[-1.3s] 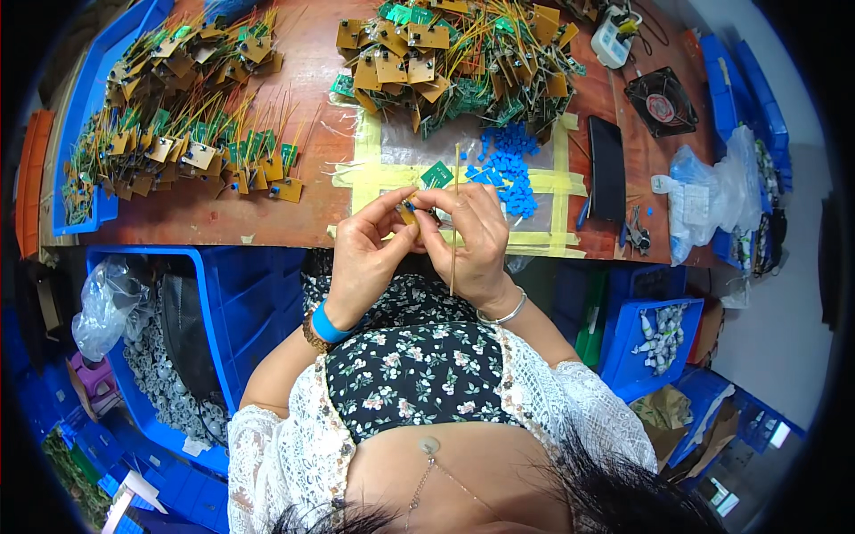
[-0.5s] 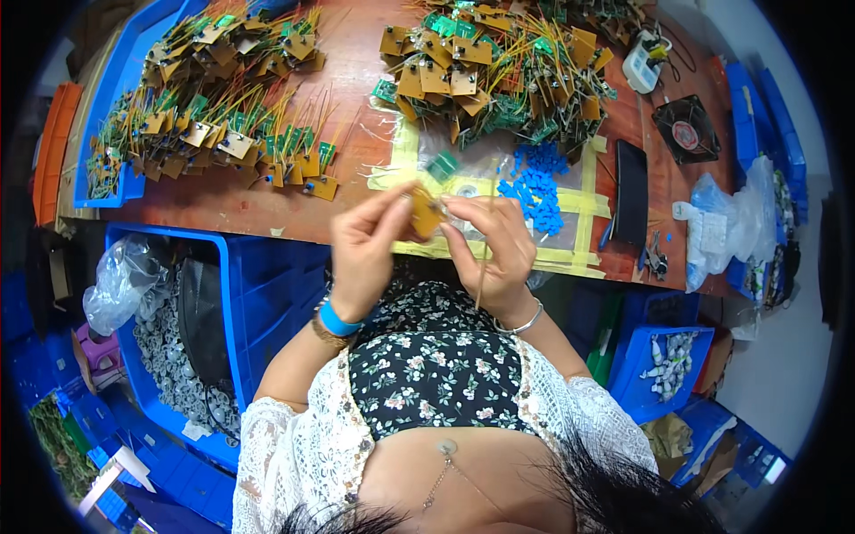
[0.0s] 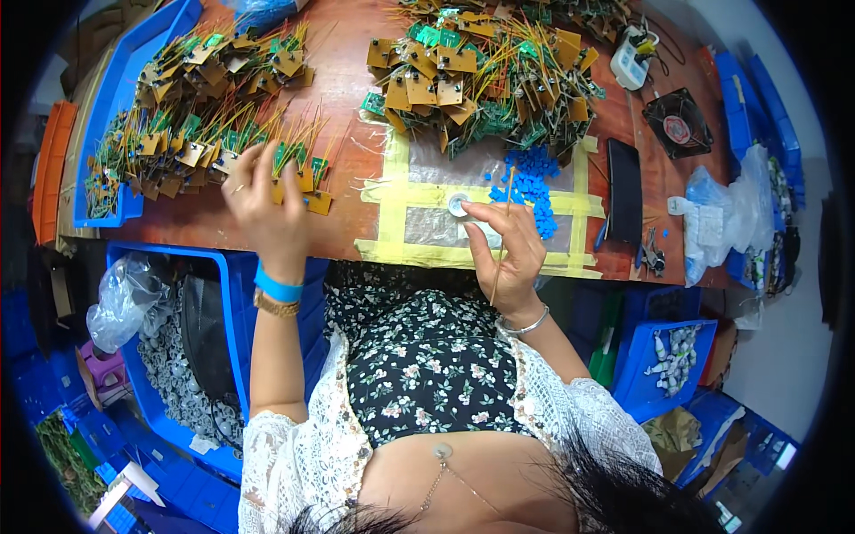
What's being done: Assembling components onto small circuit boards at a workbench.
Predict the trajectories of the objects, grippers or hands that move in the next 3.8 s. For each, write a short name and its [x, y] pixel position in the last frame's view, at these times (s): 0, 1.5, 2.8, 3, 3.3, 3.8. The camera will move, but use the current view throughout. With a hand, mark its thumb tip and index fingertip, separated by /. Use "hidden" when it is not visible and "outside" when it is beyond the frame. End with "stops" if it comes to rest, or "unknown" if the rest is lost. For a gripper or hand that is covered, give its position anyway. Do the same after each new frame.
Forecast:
brown circuit board with wired green board: hidden [390, 201] [414, 216] [404, 212] [433, 221] [436, 229]
thin wooden stick: [502, 236] [510, 240] [508, 165] [510, 165] [478, 230] [481, 230]
left hand: [291, 163]/[279, 141] [385, 210]/[380, 182] [411, 230]/[403, 196] [404, 228]/[396, 193] [429, 234]/[427, 200] [436, 238]/[436, 204]
right hand: [471, 224]/[475, 208] [512, 218]/[480, 222] [492, 182]/[493, 172] [489, 183]/[491, 175] [453, 224]/[458, 217] [448, 229]/[453, 215]

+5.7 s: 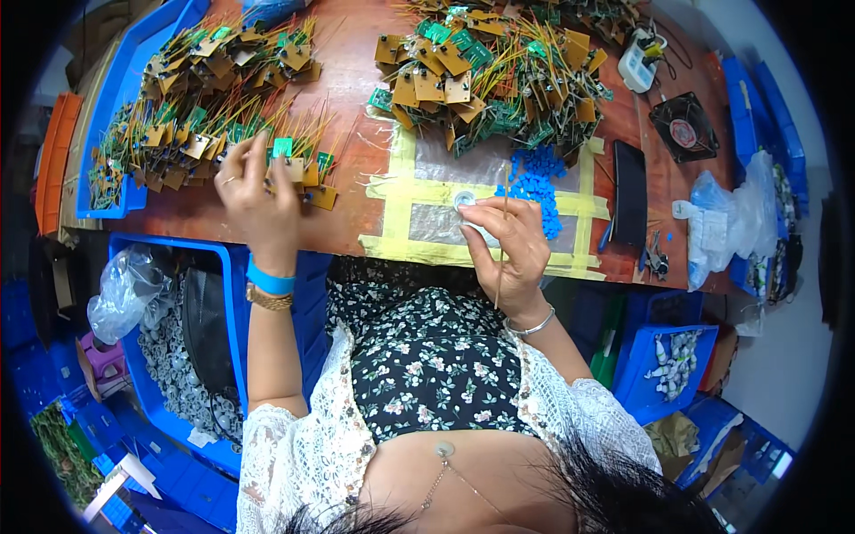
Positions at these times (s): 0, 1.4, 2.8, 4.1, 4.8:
brown circuit board with wired green board: hidden [417, 214] [433, 219] [447, 234] [277, 180]
thin wooden stick: [502, 243] [519, 238] [519, 174] [476, 238] [487, 238]
left hand: [281, 156]/[271, 132] [414, 221]/[409, 194] [427, 231]/[423, 201] [444, 236]/[448, 209] [267, 178]/[262, 163]
right hand: [467, 228]/[467, 213] [529, 215]/[483, 223] [500, 193]/[505, 181] [454, 229]/[452, 215] [461, 225]/[460, 217]

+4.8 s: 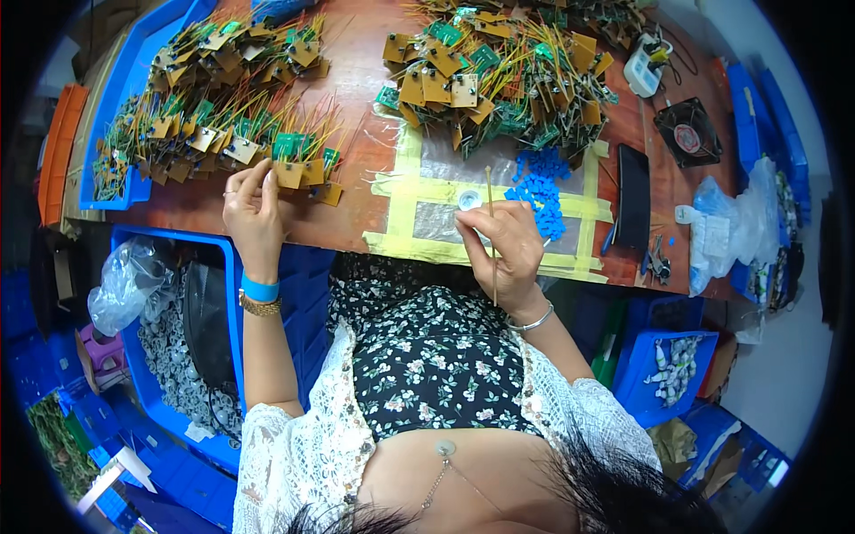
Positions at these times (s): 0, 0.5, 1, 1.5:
brown circuit board with wired green board: hidden hidden [377, 171] [404, 203]
thin wooden stick: [492, 236] [514, 246] [520, 233] [517, 236]
left hand: [276, 171]/[271, 156] [442, 56]/[429, 40] [369, 159]/[372, 143] [398, 201]/[395, 180]
right hand: [466, 224]/[466, 215] [487, 228]/[491, 220] [520, 211]/[493, 208] [503, 209]/[483, 219]

